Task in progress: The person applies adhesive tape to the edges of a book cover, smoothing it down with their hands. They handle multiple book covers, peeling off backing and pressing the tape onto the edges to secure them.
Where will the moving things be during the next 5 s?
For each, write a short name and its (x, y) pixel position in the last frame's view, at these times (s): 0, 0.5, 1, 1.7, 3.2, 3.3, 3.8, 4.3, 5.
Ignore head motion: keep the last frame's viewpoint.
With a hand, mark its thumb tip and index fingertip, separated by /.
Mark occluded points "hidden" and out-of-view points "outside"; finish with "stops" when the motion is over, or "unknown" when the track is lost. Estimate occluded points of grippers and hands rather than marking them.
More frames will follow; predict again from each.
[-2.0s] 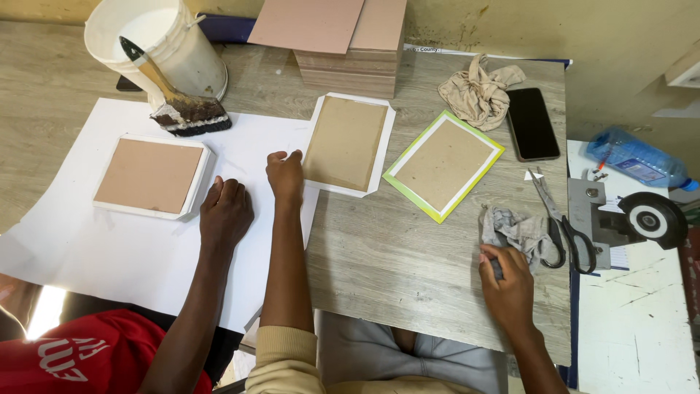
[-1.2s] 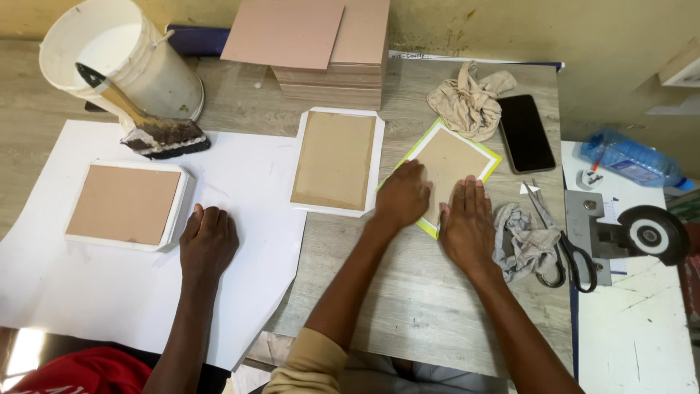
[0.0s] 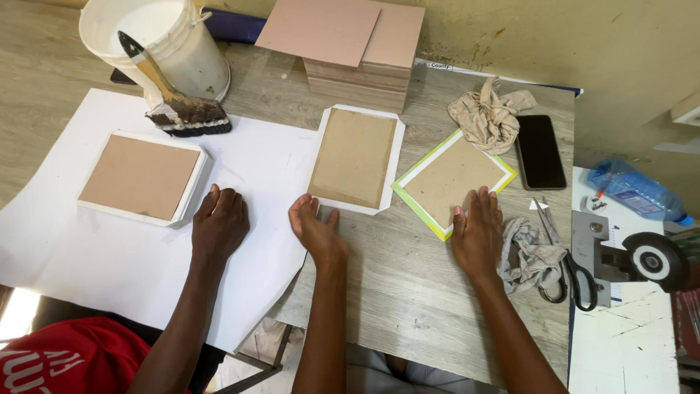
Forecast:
cardboard book cover with paper flaps: (355, 158) (349, 150) (338, 212) (405, 297) (377, 295) stops
gray rag: (532, 259) (532, 259) (532, 259) (532, 259) (449, 263) (451, 285) (476, 275) (450, 231) (451, 236)
left hand: (212, 188)/(210, 204) (212, 186)/(212, 201) (263, 210)/(263, 204) (380, 265)/(385, 253) (408, 302)/(414, 302) (410, 300)/(418, 298) (415, 315)/(427, 280) (408, 309)/(404, 288) (393, 293)/(397, 289)
right hand: (458, 213)/(474, 199) (461, 213)/(475, 198) (476, 258)/(488, 237) (433, 307)/(445, 272) (437, 317)/(432, 321) (445, 333)/(442, 339) (458, 322)/(454, 316) (400, 252)/(396, 251) (392, 244)/(390, 246)

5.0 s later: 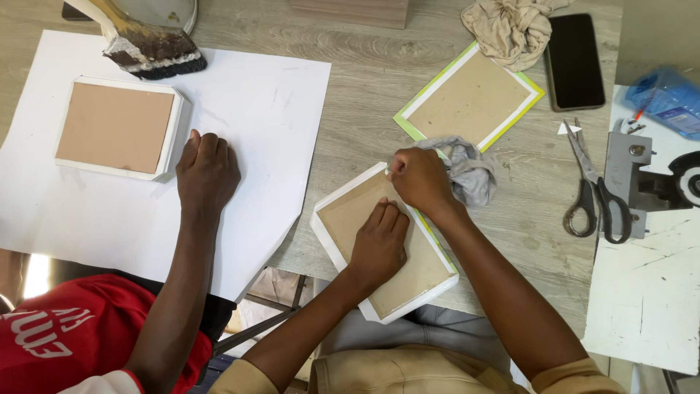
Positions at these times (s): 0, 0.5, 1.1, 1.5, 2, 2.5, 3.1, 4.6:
cardboard book cover with paper flaps: (383, 243) (383, 242) (383, 237) (406, 251) (409, 240) (390, 261) stops
gray rag: (462, 170) (538, 248) (563, 253) (563, 253) (563, 253) (499, 225) (457, 209) (546, 245)
left hand: (399, 234)/(403, 230) (374, 260)/(388, 253) (363, 272)/(362, 260) (382, 229)/(392, 206) (394, 223)/(400, 197) (410, 258)/(422, 248) (408, 259)/(402, 212) (350, 257)/(362, 244)
right hand: (396, 183)/(394, 185) (502, 285)/(498, 277) (434, 275)/(438, 249) (427, 244)/(424, 207) (431, 241)/(450, 218) (458, 247)/(457, 238) (438, 254)/(438, 259) (510, 279)/(508, 276)

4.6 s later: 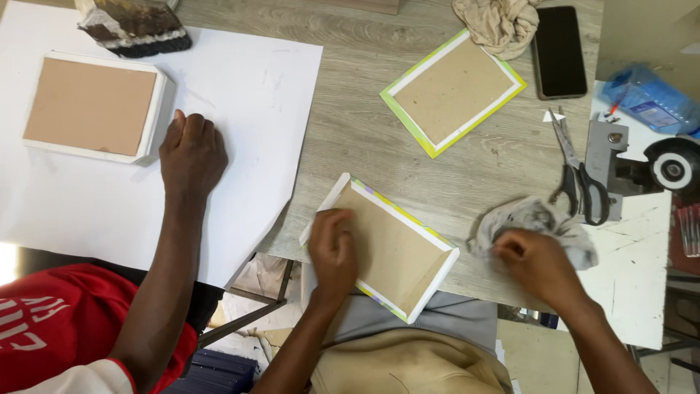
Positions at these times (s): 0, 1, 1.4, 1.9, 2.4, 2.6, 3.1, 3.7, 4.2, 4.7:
cardboard book cover with paper flaps: (381, 247) (436, 295) (466, 308) (477, 301) (458, 313) (443, 258) (425, 263) (378, 271) (369, 283) (370, 245)
gray rag: (533, 228) (570, 220) stops
left hand: (343, 242)/(354, 229) (384, 270)/(386, 239) (397, 266)/(407, 271) (416, 253)/(417, 261) (438, 262)/(458, 240) (362, 264)/(392, 208) (395, 240)/(405, 242) (438, 251)/(436, 243) (412, 223)/(430, 232) (371, 167)/(379, 184)
right hand: (497, 262)/(495, 260) (404, 239)/(401, 245) (414, 269)/(416, 270) (424, 263)/(430, 256) (442, 259)/(451, 267) (496, 212)/(486, 224) (507, 256)/(479, 181) (462, 242)/(461, 251) (437, 232)/(434, 234) (454, 216)/(455, 173)

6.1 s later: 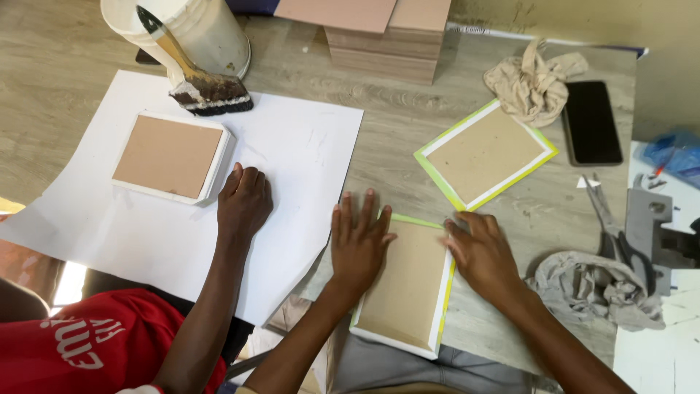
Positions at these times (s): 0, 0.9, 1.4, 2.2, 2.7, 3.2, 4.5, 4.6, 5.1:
cardboard book cover with paper flaps: (405, 285) (381, 291) (380, 296) (378, 294) (380, 295) (380, 297) (410, 286) (426, 300) (474, 366)
gray rag: (594, 288) (594, 288) (464, 214) (469, 237) (529, 308) (559, 292) (616, 286) (604, 283) (592, 293)
left hand: (399, 239)/(390, 214) (404, 266)/(427, 251) (394, 276)/(407, 271) (387, 277)/(397, 276) (401, 282)/(412, 279) (337, 338)/(325, 319) (356, 325)/(355, 300) (368, 333)/(369, 311) (428, 369)/(430, 327)
right hand: (449, 243)/(448, 229) (477, 311)/(486, 280) (424, 255)/(430, 259) (411, 247)/(413, 249) (476, 341)/(468, 335) (496, 300)/(518, 275) (582, 304)/(658, 309) (591, 307)/(699, 297) (465, 320)/(457, 327)

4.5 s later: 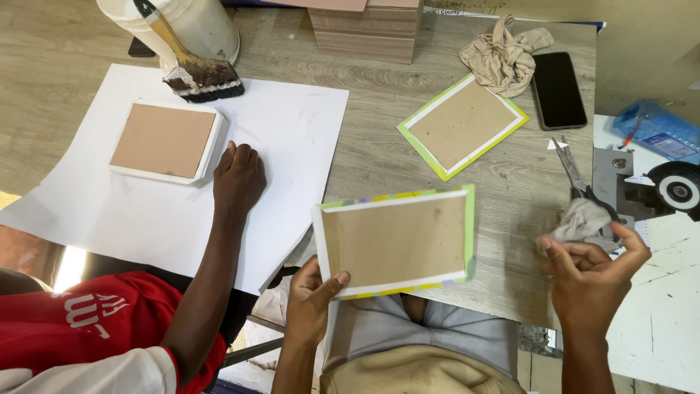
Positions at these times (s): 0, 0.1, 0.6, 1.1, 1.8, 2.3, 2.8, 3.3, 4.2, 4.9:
cardboard book cover with paper flaps: (396, 242) (410, 252) (454, 296) (483, 316) (472, 299) (466, 320) (471, 323) (466, 302) (412, 313) (396, 325)
gray rag: (580, 224) (567, 221) (551, 227) stops
left hand: (347, 280)/(345, 260) (359, 285)/(359, 268) (412, 300)/(414, 269) (427, 270)/(430, 278) (441, 266)/(439, 269) (433, 276)/(438, 266) (436, 276)/(435, 282) (393, 285)/(420, 267) (433, 293)/(430, 294) (419, 277)/(422, 293)
right hand: (550, 243)/(614, 237) (556, 240)/(644, 218) (443, 256)/(438, 267) (441, 278)/(431, 278) (448, 274)/(440, 278) (442, 275)/(442, 290) (441, 285)/(444, 298) (482, 254)/(478, 263) (440, 288)/(439, 292) (440, 287)/(426, 275)

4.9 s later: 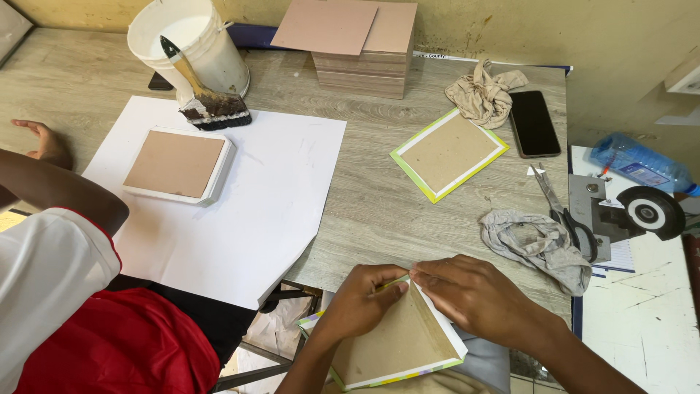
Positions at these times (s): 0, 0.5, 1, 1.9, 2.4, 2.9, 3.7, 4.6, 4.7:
cardboard book cover with paper flaps: (388, 334) (391, 301) (411, 327) (415, 278) (392, 284) (375, 300) (377, 293) stops
gray rag: (535, 247) (535, 247) (535, 247) (535, 247) (535, 247) (448, 229) (473, 248) (540, 277) (561, 284)
left hand: (409, 287)/(412, 303) (362, 256)/(368, 266) (374, 276)/(375, 292) (410, 256)/(412, 234) (405, 261)/(421, 240) (396, 273)/(400, 272) (385, 272)/(393, 273) (374, 268)/(385, 260) (373, 263)/(386, 246)
right hand: (429, 298)/(416, 286) (465, 270)/(445, 270) (456, 290)/(448, 297) (433, 247)/(436, 233) (409, 296)/(428, 261) (406, 259)/(403, 259) (418, 272)/(417, 277) (488, 291)/(494, 298) (506, 292)/(511, 288)

